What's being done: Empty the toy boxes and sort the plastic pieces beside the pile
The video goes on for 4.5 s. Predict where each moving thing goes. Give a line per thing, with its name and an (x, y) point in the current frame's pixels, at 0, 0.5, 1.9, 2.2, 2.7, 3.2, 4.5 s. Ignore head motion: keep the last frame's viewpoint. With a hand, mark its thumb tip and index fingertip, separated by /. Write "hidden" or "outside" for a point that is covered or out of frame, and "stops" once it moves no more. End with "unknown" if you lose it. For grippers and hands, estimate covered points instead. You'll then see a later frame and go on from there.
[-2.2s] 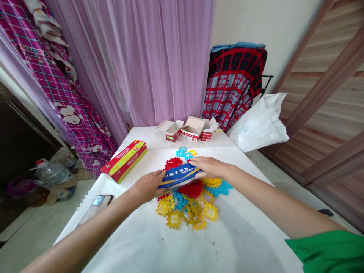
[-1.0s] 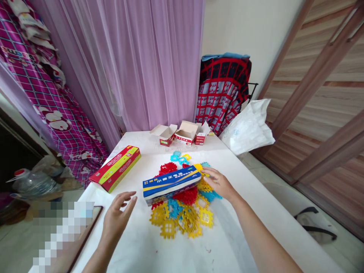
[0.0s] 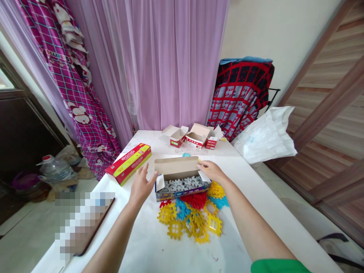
long blue cardboard box: (181, 182) (181, 183) (183, 187) (185, 187) (187, 186) (185, 182) (183, 174)
left hand: (156, 173)/(152, 165) (158, 178)/(157, 171) (159, 187)/(158, 179) (159, 190)/(159, 180) (163, 188)/(165, 180) (160, 184)/(162, 175) (163, 193)/(159, 179)
right hand: (198, 165)/(196, 164) (200, 172)/(201, 170) (206, 172)/(204, 170) (207, 171)/(208, 173) (209, 173)/(205, 168) (208, 171)/(203, 167) (209, 191)/(201, 173)

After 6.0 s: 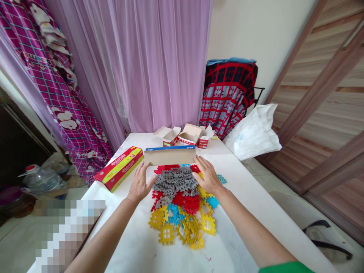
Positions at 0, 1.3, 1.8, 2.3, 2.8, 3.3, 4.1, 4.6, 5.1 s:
long blue cardboard box: (170, 156) (178, 132) (171, 132) stops
long red and yellow cardboard box: (119, 168) (119, 168) (125, 166) (128, 171) (170, 171) (175, 173) (178, 172) (179, 173) (175, 172)
left hand: (154, 177)/(149, 165) (150, 165)/(146, 159) (121, 174)/(110, 164) (121, 178)/(112, 164) (155, 182)/(153, 158) (161, 180)/(163, 166) (161, 179)/(165, 168) (160, 182)/(163, 167) (150, 182)/(149, 166)
right hand: (194, 173)/(193, 158) (196, 132)/(196, 133) (188, 141)/(188, 144) (190, 161)/(187, 161) (197, 159)/(193, 155) (203, 167)/(197, 161) (202, 176)/(192, 163) (198, 174)/(190, 160) (200, 170)/(194, 156)

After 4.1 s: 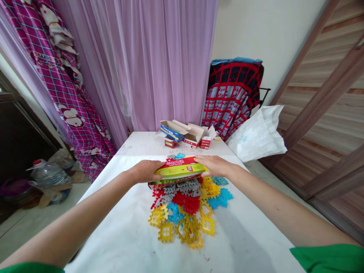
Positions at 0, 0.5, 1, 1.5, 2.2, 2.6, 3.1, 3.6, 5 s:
long red and yellow cardboard box: (179, 171) (179, 172) (176, 170) (178, 174) (175, 173) (176, 173) (177, 175) (179, 174) (158, 142)
left hand: (162, 177)/(166, 166) (161, 180)/(164, 165) (150, 180)/(150, 164) (152, 183)/(146, 166) (150, 160)/(149, 165) (151, 163)/(152, 165) (154, 170)/(154, 172) (159, 170)/(154, 164) (141, 151)/(131, 148)
right hand: (203, 176)/(193, 162) (199, 174)/(191, 159) (200, 170)/(195, 155) (206, 176)/(201, 167) (195, 155)/(197, 164) (197, 156)/(195, 154) (196, 162)/(196, 164) (202, 155)/(197, 156) (198, 148)/(198, 139)

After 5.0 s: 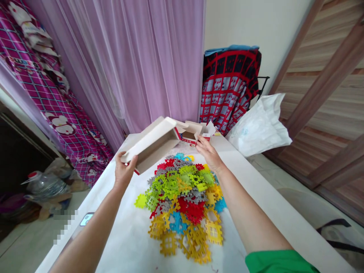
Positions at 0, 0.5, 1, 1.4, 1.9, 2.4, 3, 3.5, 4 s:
long red and yellow cardboard box: (154, 145) (134, 146) (147, 142) stops
pile of colourful plastic pieces: (183, 200) (183, 200) (183, 200) (183, 197) (182, 200) (185, 197) (183, 192) (180, 189) (180, 189)
left hand: (135, 157)/(124, 154) (123, 148)/(123, 153) (143, 162)/(142, 162) (165, 193)/(153, 176) (181, 223)/(170, 192) (200, 228)/(197, 195) (168, 173)/(167, 169) (167, 186)/(167, 183) (169, 236)/(161, 202)
right hand: (196, 148)/(195, 138) (212, 164)/(210, 162) (212, 168)/(209, 167) (177, 180)/(182, 169) (191, 196)/(189, 178) (188, 183)/(181, 169) (194, 236)/(190, 209) (193, 185)/(191, 185) (193, 204)/(191, 203)

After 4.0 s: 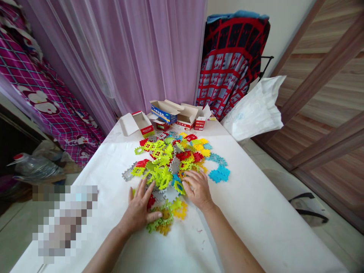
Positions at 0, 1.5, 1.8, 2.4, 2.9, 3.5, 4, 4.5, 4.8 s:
pile of colourful plastic pieces: (172, 168) (172, 174) (172, 174) (173, 169) (171, 166) (166, 161) (167, 163) stops
left hand: (161, 207)/(154, 180) (155, 197)/(158, 188) (152, 201)/(154, 191) (174, 235)/(170, 195) (175, 205)/(172, 185) (174, 190)/(178, 186) (167, 186)/(162, 171) (162, 183)/(160, 172) (154, 180)/(157, 175)
right hand: (184, 181)/(182, 180) (183, 185)/(178, 184) (183, 187)/(177, 185) (189, 186)/(186, 179) (203, 176)/(203, 167) (192, 158)/(193, 151) (191, 161)/(191, 157) (188, 164)/(186, 164) (178, 173)/(175, 168)

